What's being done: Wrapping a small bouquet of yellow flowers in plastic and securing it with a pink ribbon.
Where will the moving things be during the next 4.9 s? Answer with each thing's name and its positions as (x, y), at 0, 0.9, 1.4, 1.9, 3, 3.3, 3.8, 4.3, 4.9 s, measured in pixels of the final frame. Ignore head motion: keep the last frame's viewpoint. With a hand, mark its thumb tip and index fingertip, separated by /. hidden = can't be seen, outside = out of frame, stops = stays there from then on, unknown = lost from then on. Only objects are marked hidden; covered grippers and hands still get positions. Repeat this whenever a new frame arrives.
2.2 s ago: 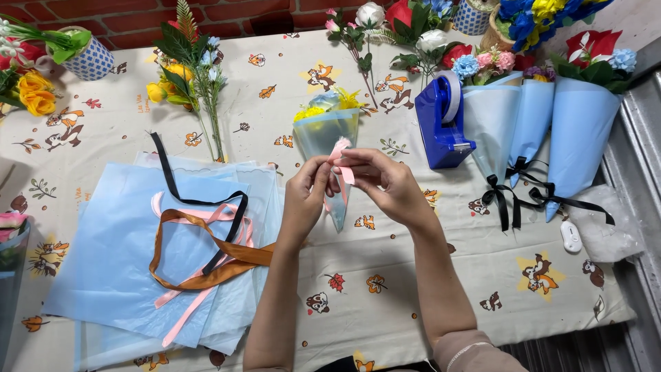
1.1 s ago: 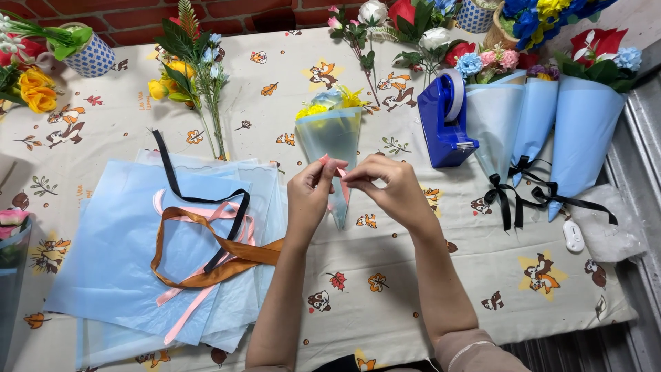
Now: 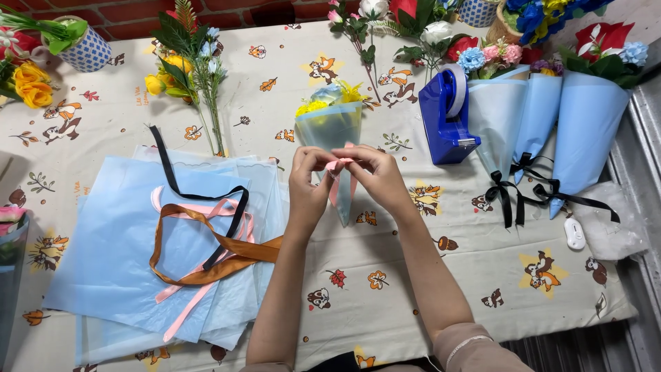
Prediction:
yellow flower bouquet in translucent wrap: (329, 132) (330, 125) (335, 123) (340, 126) (337, 130) (336, 130) (349, 130) stops
pink ribbon: (338, 166) (327, 179) (339, 178) (354, 187) (348, 190) (344, 193) (347, 196) (355, 194) (349, 191)
left hand: (344, 162)/(338, 163) (264, 162)/(265, 174) (267, 166)/(264, 177) (315, 174)/(316, 179) (345, 190)/(342, 199) (338, 188)/(340, 201) (341, 197)/(344, 207) (332, 185)/(339, 197) (340, 186)/(343, 188)
right hand: (344, 162)/(335, 150) (382, 144)/(372, 148) (416, 134)/(406, 140) (397, 152)/(386, 151) (351, 191)/(353, 192) (348, 191)/(355, 190) (351, 190)/(357, 191) (361, 190)/(360, 178) (360, 187)/(354, 186)

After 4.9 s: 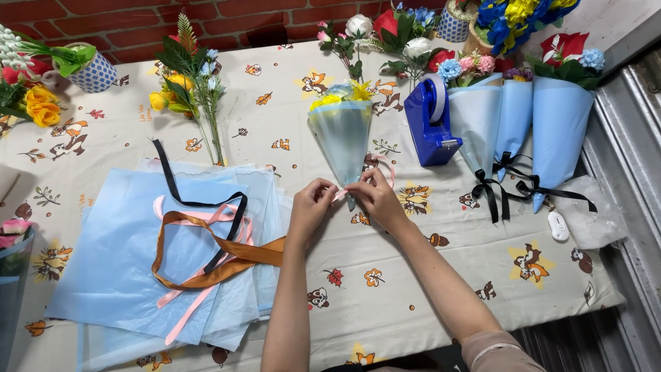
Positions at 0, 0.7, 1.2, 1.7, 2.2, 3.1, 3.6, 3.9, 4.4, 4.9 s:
left hand: (333, 188)/(336, 190) (346, 187)/(335, 188) (351, 196)/(344, 189) (347, 189)/(346, 190) (347, 185)/(345, 186) (329, 180)/(328, 172) (350, 192)/(344, 183) (348, 193)/(343, 185) (347, 192)/(342, 190) (348, 192)/(341, 193)

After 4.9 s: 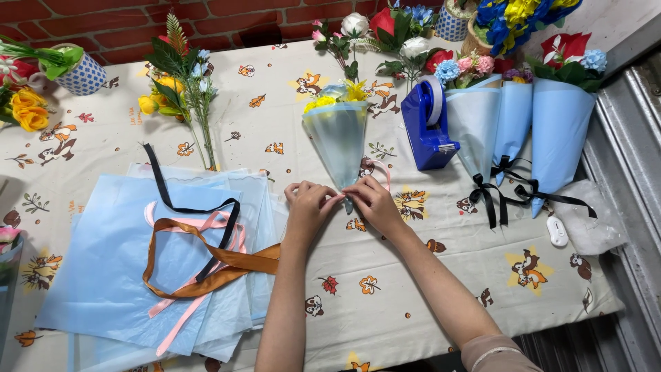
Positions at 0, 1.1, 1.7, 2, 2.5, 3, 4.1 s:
pink ribbon: (341, 195) (341, 195) (339, 196) (341, 194) (343, 195) (347, 201) (347, 183)
left hand: (342, 198)/(336, 199) (313, 248)/(341, 261) (331, 184)/(332, 187) (341, 186)/(338, 208) (346, 194)/(342, 202) (353, 204)/(351, 200) (344, 183)/(347, 180)
right hand: (350, 194)/(344, 191) (349, 192)/(345, 190) (349, 194)/(344, 190) (349, 193)/(345, 190) (349, 194)/(344, 191) (351, 194)/(344, 191) (350, 193)/(353, 178)

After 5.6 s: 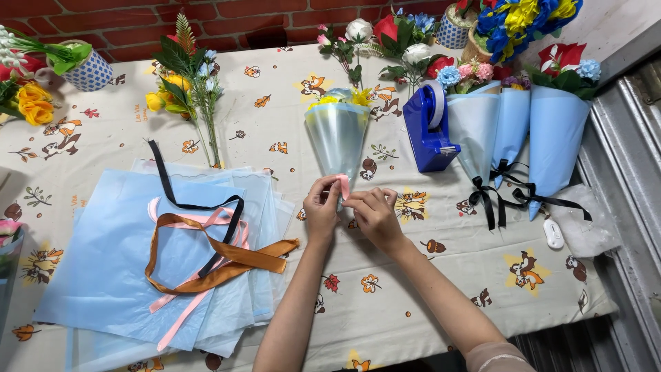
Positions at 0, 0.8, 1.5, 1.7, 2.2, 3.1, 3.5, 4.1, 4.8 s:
left hand: (339, 181)/(341, 179) (339, 178)/(341, 174) (342, 178)/(343, 175) (339, 178)/(340, 174) (335, 178)/(337, 175) (350, 183)/(350, 184) (345, 182)/(348, 184) (345, 184)/(342, 176) (352, 198)/(343, 188)
right hand: (354, 203)/(345, 205) (340, 186)/(344, 184) (344, 182)/(346, 181) (347, 181)/(348, 180) (346, 180)/(349, 179) (364, 175)/(362, 177) stops

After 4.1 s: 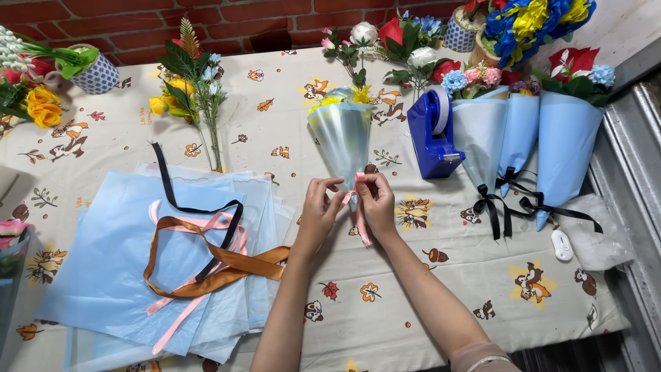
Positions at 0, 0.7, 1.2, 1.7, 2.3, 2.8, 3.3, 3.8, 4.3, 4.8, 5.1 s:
pink ribbon: (355, 194) (356, 196) (355, 195) (352, 191) (345, 188) (344, 188) (342, 192) (344, 190) (336, 189) (340, 190) (341, 193)
left hand: (344, 191)/(342, 182) (352, 204)/(343, 194) (351, 205)/(351, 202) (345, 186)/(348, 184) (337, 186)/(341, 180) (342, 189)/(346, 183) (350, 198)/(346, 188) (345, 190)/(347, 194) (333, 183)/(340, 190) (344, 191)/(346, 192) (344, 193)/(345, 194)
right hand: (358, 180)/(359, 182) (358, 181)/(360, 182) (358, 181)/(360, 183) (357, 182)/(358, 184) (348, 190)/(349, 188) (345, 191)/(345, 191) (347, 191)/(344, 193) (347, 192)/(358, 190) (341, 190)/(346, 193) (348, 189)/(343, 187) (346, 192)/(342, 189)

